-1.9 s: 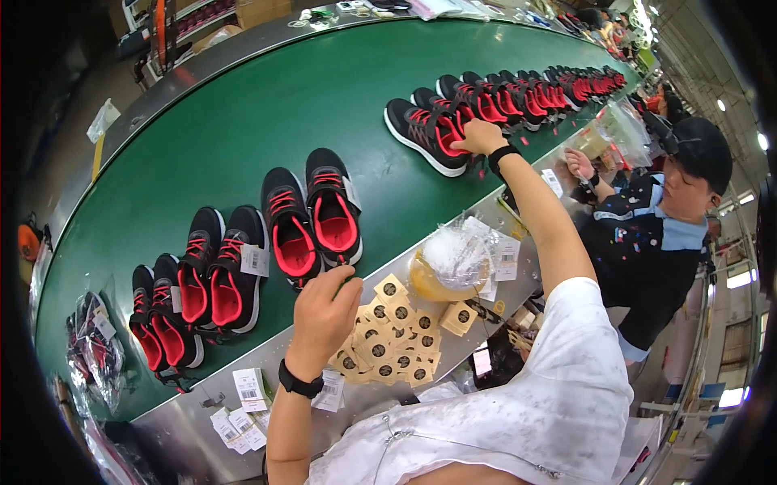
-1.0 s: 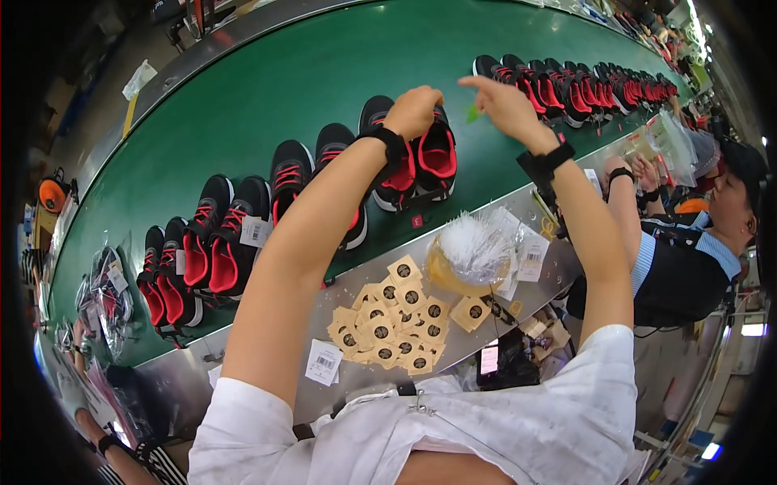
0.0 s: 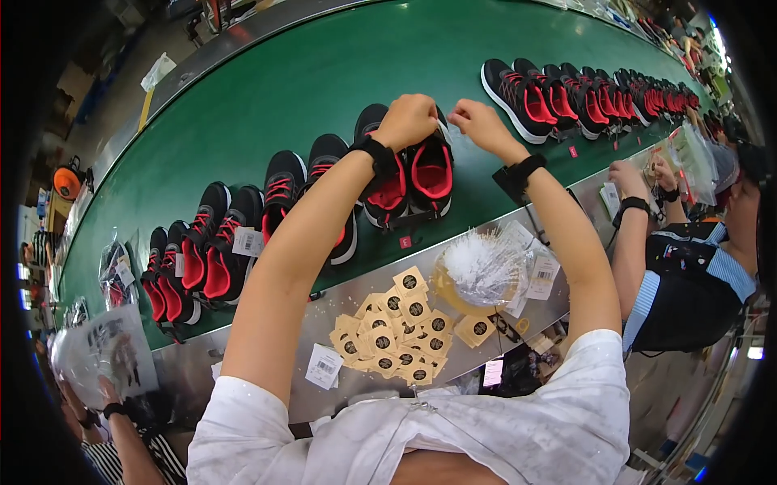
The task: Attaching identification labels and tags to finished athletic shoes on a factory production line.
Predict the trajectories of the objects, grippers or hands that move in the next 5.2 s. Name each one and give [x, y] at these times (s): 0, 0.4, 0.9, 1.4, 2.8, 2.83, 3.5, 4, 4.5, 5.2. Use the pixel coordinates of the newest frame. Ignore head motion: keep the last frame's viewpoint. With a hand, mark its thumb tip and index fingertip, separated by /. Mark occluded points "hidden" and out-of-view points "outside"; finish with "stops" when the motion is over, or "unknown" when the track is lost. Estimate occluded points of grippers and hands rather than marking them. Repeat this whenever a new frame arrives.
pair of black and red sneakers: [404, 167] [310, 267] stops
white barcode hang tag: [443, 129] [440, 139] [428, 140] [421, 148] [323, 201] stops
white barcode hang tag: hidden hidden hidden hidden hidden hidden [329, 355] [314, 355] [337, 370] [352, 373]
left hand: [433, 118]/[433, 108] [432, 113]/[434, 109] [430, 120]/[418, 105] [412, 127]/[405, 110] [490, 268]/[502, 236] [486, 271]/[497, 240] [333, 356]/[310, 355] [309, 354]/[310, 347] [331, 360]/[327, 347] [349, 368]/[342, 360]
right hand: [450, 118]/[455, 121] [450, 111]/[440, 113] [438, 115]/[425, 118] [418, 122]/[415, 125] [550, 203]/[544, 209] [564, 201]/[556, 205] [396, 355]/[402, 343] [398, 353]/[402, 347] [367, 364]/[359, 349] [369, 366]/[369, 353]

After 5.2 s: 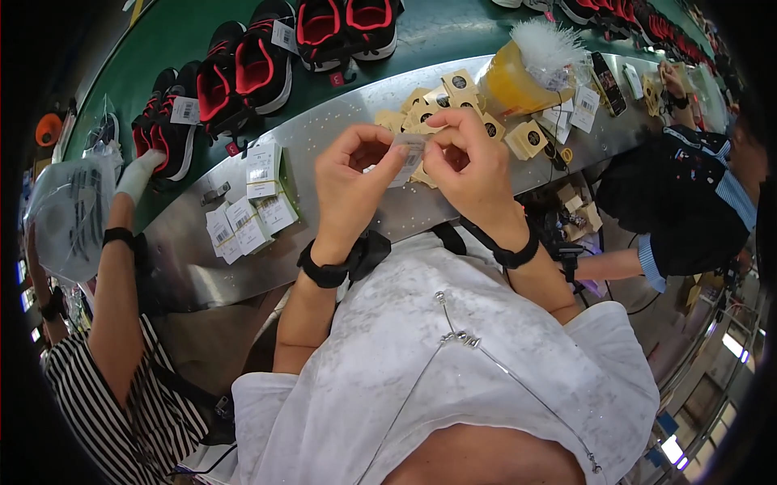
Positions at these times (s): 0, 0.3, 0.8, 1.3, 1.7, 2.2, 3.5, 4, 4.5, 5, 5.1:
pair of black and red sneakers: outside outside outside outside outside [421, 11] [380, 20] stops
white barcode hang tag: [407, 158] [401, 140] outside outside outside [486, 2] outside outside outside stops
left hand: [405, 148]/[394, 141] [401, 164]/[406, 154] [417, 94]/[419, 64] [340, 81]/[339, 53] outside outside outside outside outside [369, 174]/[346, 172] [362, 171]/[345, 172]
right hand: [430, 148]/[434, 124] [435, 149]/[428, 136] outside outside outside outside outside outside outside [529, 83]/[517, 74] [491, 147]/[489, 139]

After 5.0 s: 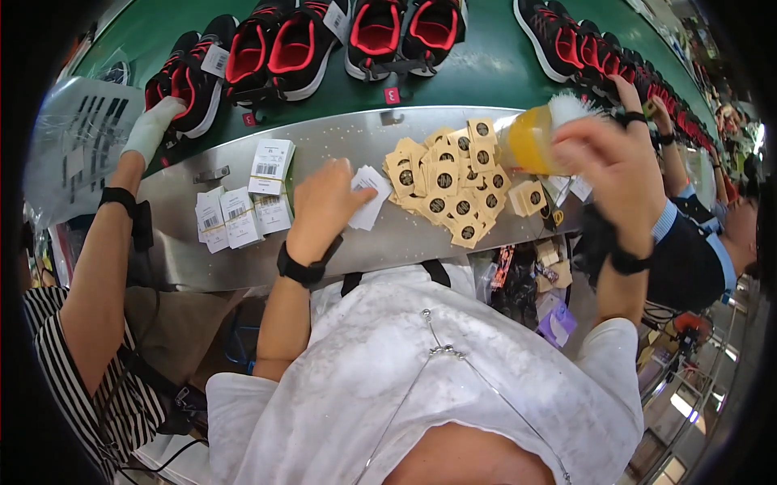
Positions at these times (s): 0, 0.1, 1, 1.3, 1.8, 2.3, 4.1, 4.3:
pair of black and red sneakers: [556, 39] [556, 39] [556, 39] [556, 39] [556, 39] [556, 39] hidden [496, 66]
white barcode hang tag: [369, 192] [366, 184] [458, 223] [480, 198] [564, 167] [588, 164] hidden hidden
left hand: [373, 189]/[349, 181] [367, 183]/[348, 180] [446, 209]/[446, 205] [471, 182]/[472, 175] [546, 157]/[552, 148] [574, 162]/[576, 157] [549, 61]/[532, 53] [529, 63]/[518, 51]
right hand: [573, 147]/[563, 135] [511, 195]/[509, 187] [487, 212]/[483, 201] [557, 170]/[552, 158] [610, 132]/[609, 129] [675, 161]/[673, 148] [646, 49]/[640, 44] [611, 51]/[603, 40]

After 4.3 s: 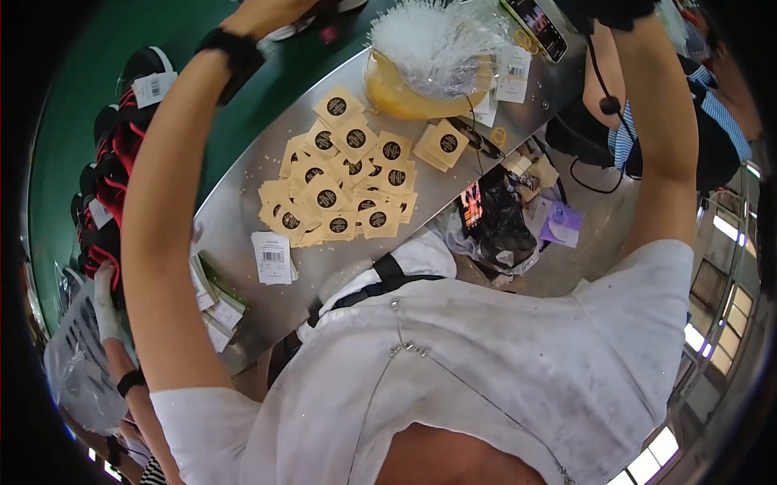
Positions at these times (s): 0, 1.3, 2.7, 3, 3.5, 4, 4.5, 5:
pair of black and red sneakers: [310, 15] [225, 52] [177, 94] stops
white barcode hang tag: hidden outside [189, 11] [182, 20] [178, 37] [152, 83] [127, 148] [127, 148]
bunch of brown logo tags: [336, 179] [336, 179] [336, 179] [336, 179] [336, 179] [336, 179] [327, 195] [322, 201]
left hand: outside outside outside outside [186, 7]/outside [266, 192]/[235, 186] [319, 199]/[289, 170] [310, 214]/[271, 178]

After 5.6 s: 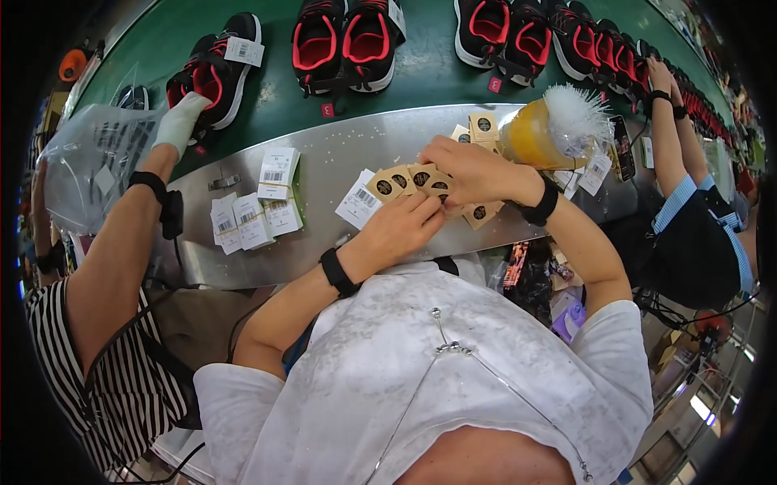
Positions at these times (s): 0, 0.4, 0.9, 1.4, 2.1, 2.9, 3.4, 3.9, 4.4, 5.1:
bunch of brown logo tags: [422, 182] [425, 178] [431, 175] [466, 133] [638, 199] [666, 167] [669, 165] [668, 163] [668, 164] [670, 196]
pile of brown logo tags: [480, 200] [480, 200] [480, 200] [480, 200] [480, 200] [480, 200] [480, 200] [480, 200] [480, 200] [428, 194]
brown logo tag: [385, 187] [374, 191] [374, 191] [374, 191] [374, 191] [358, 199] [362, 193] [342, 196] [346, 192] [376, 150]
left hand: [427, 229]/[437, 217] [428, 220]/[431, 211] [431, 218]/[437, 209] [394, 187]/[393, 171] [344, 176]/[349, 156] [354, 198]/[365, 181] [366, 195]/[374, 177] [331, 200]/[335, 178] [344, 218]/[335, 187] [353, 186]/[356, 162]
right hand: [449, 200]/[427, 162] [448, 202]/[421, 162] [451, 200]/[432, 166] [472, 158]/[476, 117] [639, 201]/[638, 192] [664, 171]/[675, 166] [656, 171]/[662, 159] [658, 167]/[662, 154] [643, 177]/[655, 168] [458, 166]/[463, 132]

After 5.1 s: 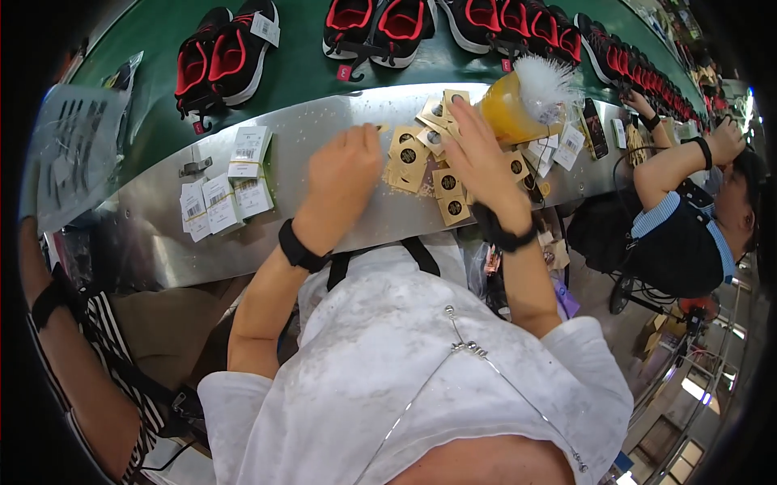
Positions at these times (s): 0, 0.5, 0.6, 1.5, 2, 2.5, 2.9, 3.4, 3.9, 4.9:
white barcode hang tag: hidden [336, 171] [336, 171] [336, 171] [336, 171] [315, 182] [317, 189] [339, 181] [418, 161] [555, 99]
pile of brown logo tags: [435, 158] [434, 156] [445, 163] [408, 163] [385, 163] [393, 168] stops
brown logo tag: [380, 129] [415, 127] [420, 127] [356, 125] [356, 125] hidden hidden hidden hidden hidden
left hand: [363, 156]/[367, 133] [405, 154]/[406, 138] [417, 159]/[416, 136] [369, 188]/[360, 139] [333, 196]/[310, 163] [323, 187]/[301, 172] [310, 182]/[303, 182] [328, 168]/[334, 164] [397, 143]/[399, 134] [534, 84]/[532, 76]
right hand: [456, 138]/[460, 109] [443, 177]/[442, 149] [458, 193]/[467, 165] [445, 201]/[459, 153] [401, 179]/[399, 131] [392, 142]/[377, 131] [404, 139]/[417, 129] [417, 159]/[412, 149] [579, 105]/[579, 99] [632, 124]/[631, 114]

